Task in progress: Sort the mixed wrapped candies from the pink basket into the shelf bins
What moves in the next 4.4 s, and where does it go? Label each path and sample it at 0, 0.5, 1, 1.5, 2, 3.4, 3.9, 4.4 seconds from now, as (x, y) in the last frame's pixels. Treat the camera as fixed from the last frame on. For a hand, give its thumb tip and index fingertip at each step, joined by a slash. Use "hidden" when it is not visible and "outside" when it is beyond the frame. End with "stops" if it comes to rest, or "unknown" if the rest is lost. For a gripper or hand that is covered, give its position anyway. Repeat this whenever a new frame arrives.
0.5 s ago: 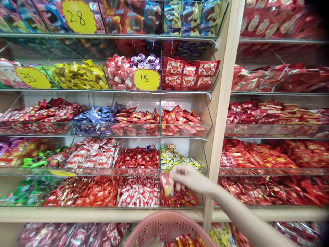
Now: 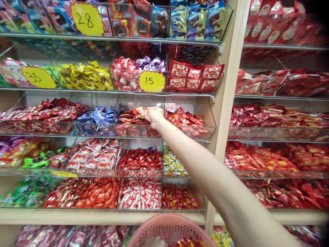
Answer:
pink plastic basket: hidden outside outside outside outside outside outside (175, 241)
red candy packet with orange spots: hidden hidden (172, 222) (183, 232) (187, 233) outside hidden hidden
right hand: (147, 110)/(146, 107) (144, 109)/(146, 101) (181, 191)/(178, 182) (187, 226)/(183, 225) (191, 236)/(189, 229) outside outside unknown

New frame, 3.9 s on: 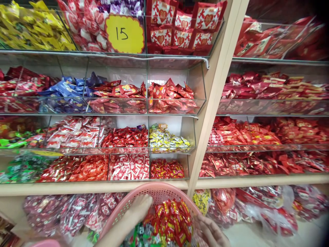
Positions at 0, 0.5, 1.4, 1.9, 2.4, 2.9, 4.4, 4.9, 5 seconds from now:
pink plastic basket: (157, 220) (159, 202) (163, 195) (163, 195) (162, 196) (162, 198) (161, 194) stops
red candy packet with orange spots: hidden hidden hidden (183, 92) (185, 89) (188, 86) hidden hidden hidden
left hand: (145, 206)/(151, 208) (151, 197)/(159, 197) (139, 194)/(144, 187) (141, 195)/(144, 186) (140, 194)/(143, 186) stops

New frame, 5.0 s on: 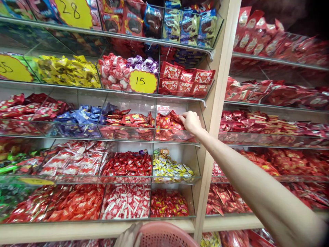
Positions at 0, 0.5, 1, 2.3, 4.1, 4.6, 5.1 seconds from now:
pink plastic basket: (164, 242) (164, 242) outside outside hidden hidden (164, 240)
red candy packet with orange spots: (176, 118) (180, 116) (167, 176) outside hidden hidden hidden
red candy packet with orange spots: hidden hidden hidden hidden (177, 122) (181, 120) (186, 117)
right hand: (180, 116)/(180, 121) (188, 117)/(186, 123) (174, 172)/(174, 182) outside (179, 129)/(179, 126) (186, 115)/(185, 122) (192, 112)/(192, 116)

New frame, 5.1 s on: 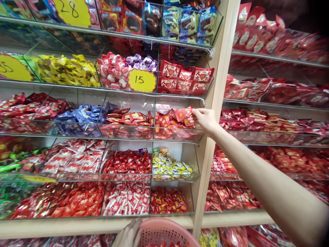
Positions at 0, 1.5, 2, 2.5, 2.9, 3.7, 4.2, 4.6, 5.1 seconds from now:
pink plastic basket: (163, 235) (163, 239) (163, 238) (163, 238) (163, 238) outside outside outside outside
red candy packet with orange spots: hidden hidden (182, 120) (185, 122) (193, 120) (170, 201) outside outside outside
right hand: (191, 110)/(191, 114) (169, 181)/(169, 186) (182, 117)/(186, 117) (187, 119)/(189, 116) (195, 114)/(194, 115) (178, 199)/(179, 206) outside outside outside

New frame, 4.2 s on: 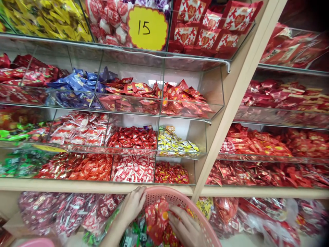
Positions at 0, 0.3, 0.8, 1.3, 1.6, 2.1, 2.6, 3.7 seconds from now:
pink plastic basket: (162, 221) (161, 221) (163, 219) (165, 202) (165, 199) (165, 199) (165, 198) (162, 223)
red candy packet with orange spots: hidden hidden hidden hidden (178, 89) (176, 87) (180, 112) (153, 210)
right hand: (174, 225)/(168, 216) (167, 219)/(163, 218) (160, 220)/(159, 223) (179, 152)/(172, 146) (181, 90)/(182, 92) (180, 83)/(182, 90) (186, 103)/(187, 108) (154, 202)/(152, 201)

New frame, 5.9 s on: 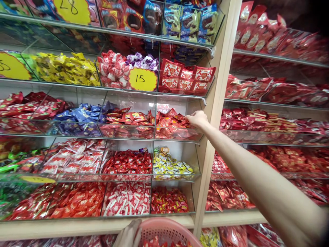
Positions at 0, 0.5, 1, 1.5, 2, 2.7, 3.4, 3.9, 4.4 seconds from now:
pink plastic basket: (163, 235) (163, 235) (163, 234) outside outside outside (164, 237) stops
red candy packet with orange spots: (185, 121) (189, 118) (184, 137) (166, 224) (158, 245) outside hidden hidden hidden
red candy packet with orange spots: hidden hidden hidden hidden hidden hidden hidden (174, 123) (189, 118)
right hand: (186, 117)/(189, 118) (193, 112)/(192, 111) (191, 131)/(190, 127) (166, 209)/(166, 203) (161, 241)/(158, 233) (156, 246)/(152, 237) (178, 121)/(179, 122) (169, 124)/(176, 119) (193, 109)/(191, 114)

